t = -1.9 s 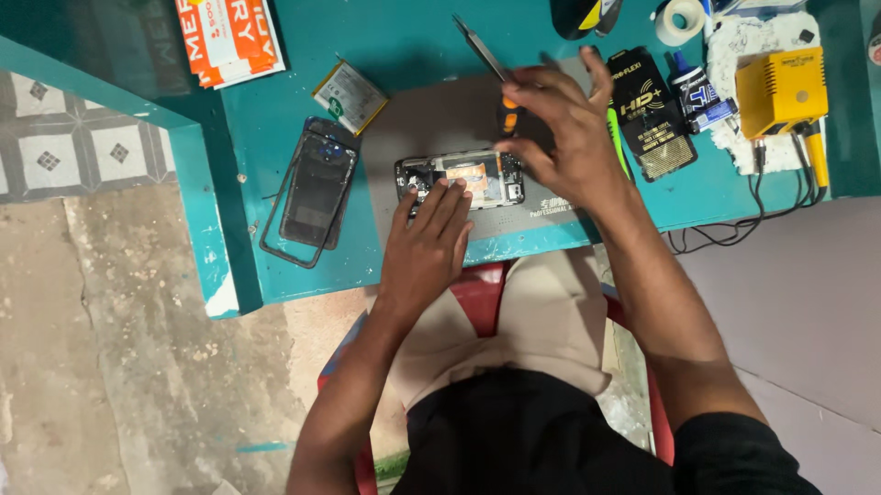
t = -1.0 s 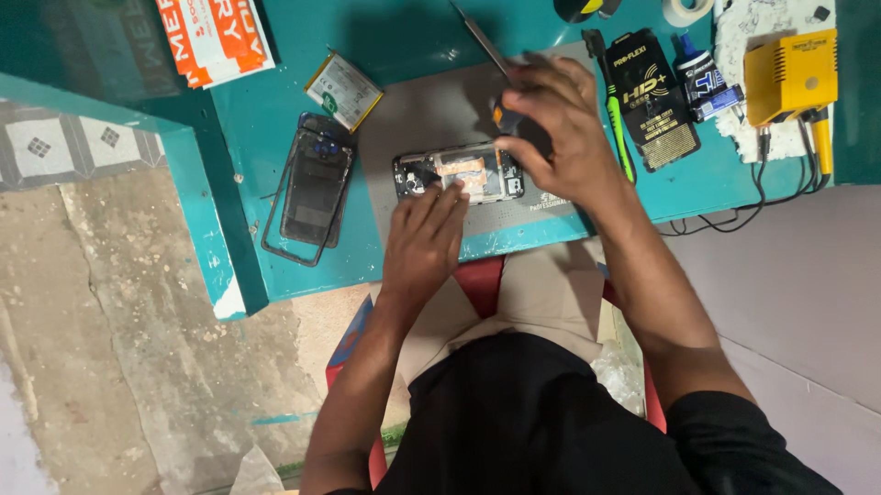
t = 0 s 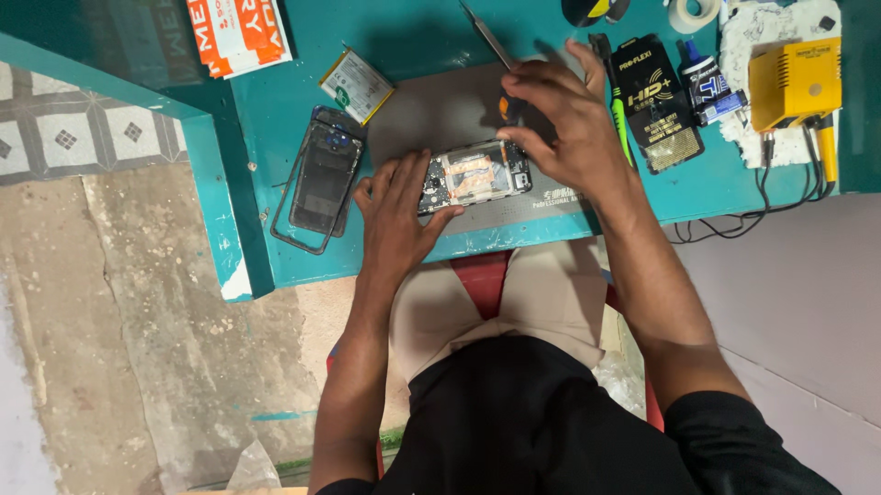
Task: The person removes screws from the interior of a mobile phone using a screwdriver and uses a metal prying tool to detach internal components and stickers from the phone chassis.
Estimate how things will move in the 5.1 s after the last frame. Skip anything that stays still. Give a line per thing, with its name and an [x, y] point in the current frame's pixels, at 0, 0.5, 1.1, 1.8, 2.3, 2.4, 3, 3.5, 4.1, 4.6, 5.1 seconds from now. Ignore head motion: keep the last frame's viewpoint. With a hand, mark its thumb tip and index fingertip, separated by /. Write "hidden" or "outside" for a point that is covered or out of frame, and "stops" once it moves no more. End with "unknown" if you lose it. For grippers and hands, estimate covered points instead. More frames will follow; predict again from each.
dark blue and orange screwdriver: [509, 110] [528, 114] [514, 106] [518, 105] [521, 111] [520, 111] [518, 103] [512, 108] [521, 109] [515, 115] [510, 120]
right hand: [500, 138]/[510, 87] [502, 147]/[531, 86] [506, 142]/[514, 86] [507, 137]/[520, 77] [512, 147]/[526, 83] [511, 143]/[525, 83] [500, 142]/[523, 80] [500, 140]/[511, 89] [501, 134]/[530, 81] [498, 138]/[524, 93] [496, 135]/[520, 97]

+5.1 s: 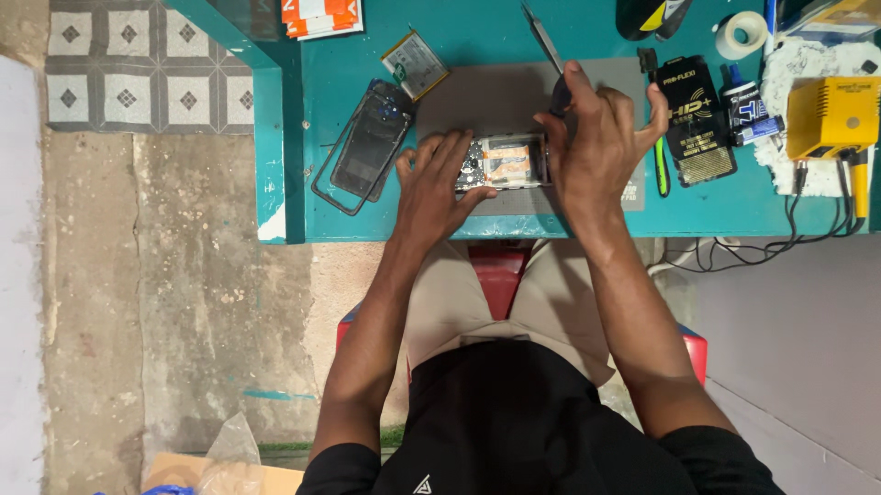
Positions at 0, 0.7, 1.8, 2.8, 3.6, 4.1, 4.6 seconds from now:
dark blue and orange screwdriver: [560, 96] [684, 105] [690, 126] [681, 134] [658, 142] [635, 157] [633, 163]
left hand: [497, 199]/[466, 134] [467, 182]/[445, 135] [370, 114]/[366, 112] [528, 147]/[533, 134] [543, 165]/[543, 138] [544, 165]/[546, 141] [542, 168]/[548, 148]
right hand: [544, 113]/[574, 71] [631, 123]/[742, 93] [653, 131]/[753, 119] [646, 136]/[744, 124] [625, 148]/[721, 132] [606, 163]/[698, 144] [603, 168]/[697, 148]

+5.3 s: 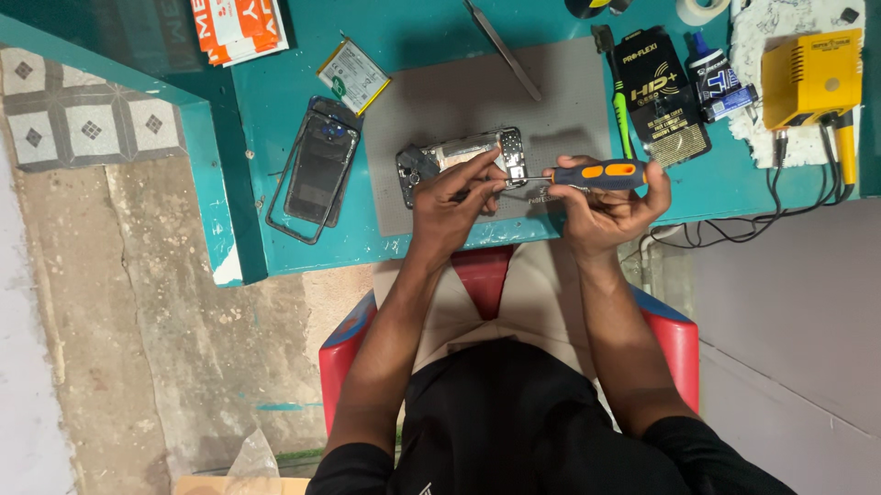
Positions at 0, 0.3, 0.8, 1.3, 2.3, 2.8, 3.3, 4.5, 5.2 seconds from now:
dark blue and orange screwdriver: [589, 175] [584, 180] [588, 182] [587, 183] [577, 190] [573, 126] [562, 111] [567, 126] [574, 128]
left hand: [499, 185]/[496, 148] [500, 183]/[496, 147] [497, 179]/[496, 149] [496, 180]/[496, 149] [500, 180]/[499, 150] [510, 142]/[512, 106] [485, 149]/[497, 92] [480, 147]/[484, 91] [475, 152]/[478, 89]
right hand: [558, 181]/[648, 163] [554, 184]/[644, 173] [556, 186]/[647, 173] [554, 188]/[643, 178] [549, 192]/[632, 189] [554, 137]/[627, 110] [547, 125]/[606, 85] [551, 138]/[620, 105] [555, 137]/[630, 110]

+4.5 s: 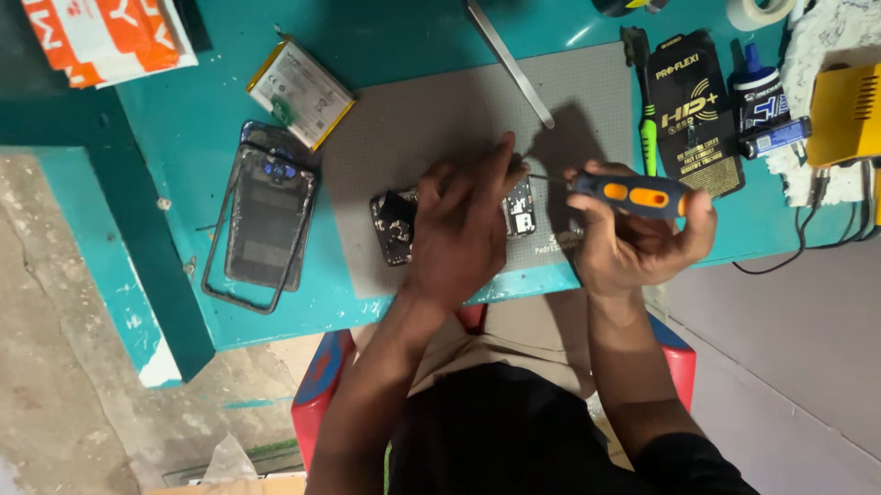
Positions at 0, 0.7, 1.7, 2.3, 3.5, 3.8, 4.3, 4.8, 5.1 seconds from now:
dark blue and orange screwdriver: [615, 191] [620, 187] [617, 190] [626, 193] [597, 199] [594, 209] [597, 209] [585, 206] [577, 204]
opened phone chassis with exposed internals: [453, 217] [453, 217] [453, 217] [453, 217] [462, 203] stops
left hand: [494, 202]/[506, 142] [486, 208]/[498, 139] [487, 200]/[488, 132] [483, 203]/[493, 137] [489, 234]/[503, 181] [492, 231]/[503, 182] [490, 232]/[494, 180] [484, 228]/[485, 173] [480, 227]/[481, 174]
right hand: [584, 187]/[705, 196] [589, 185]/[710, 191] [591, 185]/[715, 191] [597, 187]/[724, 202] [571, 201]/[656, 191] [569, 207]/[655, 204] [568, 207]/[649, 200] [566, 206]/[632, 196] [548, 212]/[617, 196]

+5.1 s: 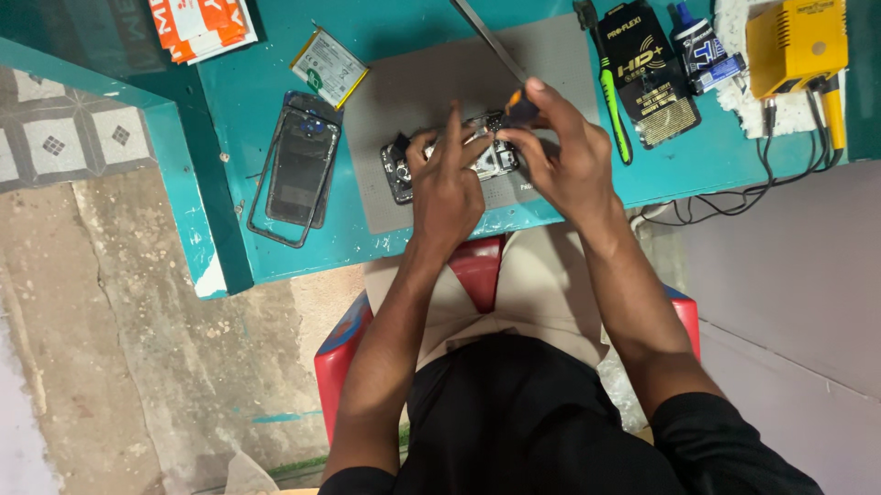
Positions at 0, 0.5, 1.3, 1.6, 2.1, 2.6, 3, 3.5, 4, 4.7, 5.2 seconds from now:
dark blue and orange screwdriver: [519, 107] [503, 102] [496, 106] [489, 110] [497, 107] [502, 106] [501, 108] [503, 95] [500, 102] [502, 105] [508, 101]
left hand: [461, 164]/[452, 105] [418, 197]/[419, 165] [414, 207]/[420, 180] [413, 206]/[419, 177] [416, 206]/[418, 176] stops
right hand: [505, 130]/[537, 81] [504, 130]/[503, 63] [488, 144]/[493, 72] [491, 138]/[484, 82] [499, 139]/[498, 80] [500, 132]/[508, 79] [488, 140]/[507, 77] [494, 133]/[506, 70] [489, 130]/[510, 73] [500, 131]/[508, 77] [496, 134]/[514, 74]

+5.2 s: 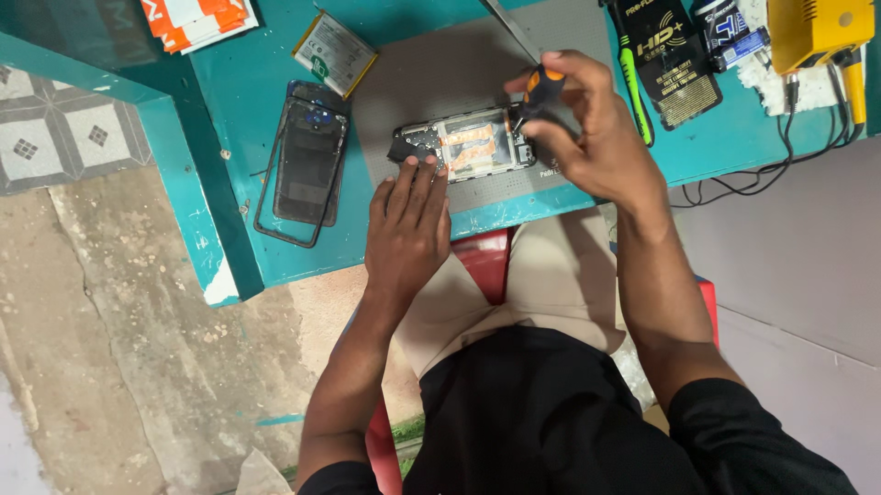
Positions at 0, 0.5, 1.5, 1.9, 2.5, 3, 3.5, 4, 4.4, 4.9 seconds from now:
dark blue and orange screwdriver: [538, 92] [536, 98] [530, 100] [531, 91] [530, 101] [530, 98] [585, 76] [628, 101] [606, 121] [568, 171]
left hand: [440, 204]/[441, 172] [439, 205]/[440, 173] [492, 138]/[494, 105] [495, 139]/[498, 108] [495, 143]/[501, 112] [493, 142]/[497, 115] [499, 145]/[504, 113] [493, 148]/[512, 125] [489, 139]/[510, 125] [495, 131]/[507, 120]
right hand: [523, 127]/[548, 63] [523, 133]/[547, 64] [523, 126]/[529, 63] [526, 123]/[544, 59] [516, 137]/[551, 67] [522, 127]/[537, 64] [552, 106]/[626, 40] [589, 118]/[683, 65] [575, 135]/[656, 101] [533, 169]/[592, 164]

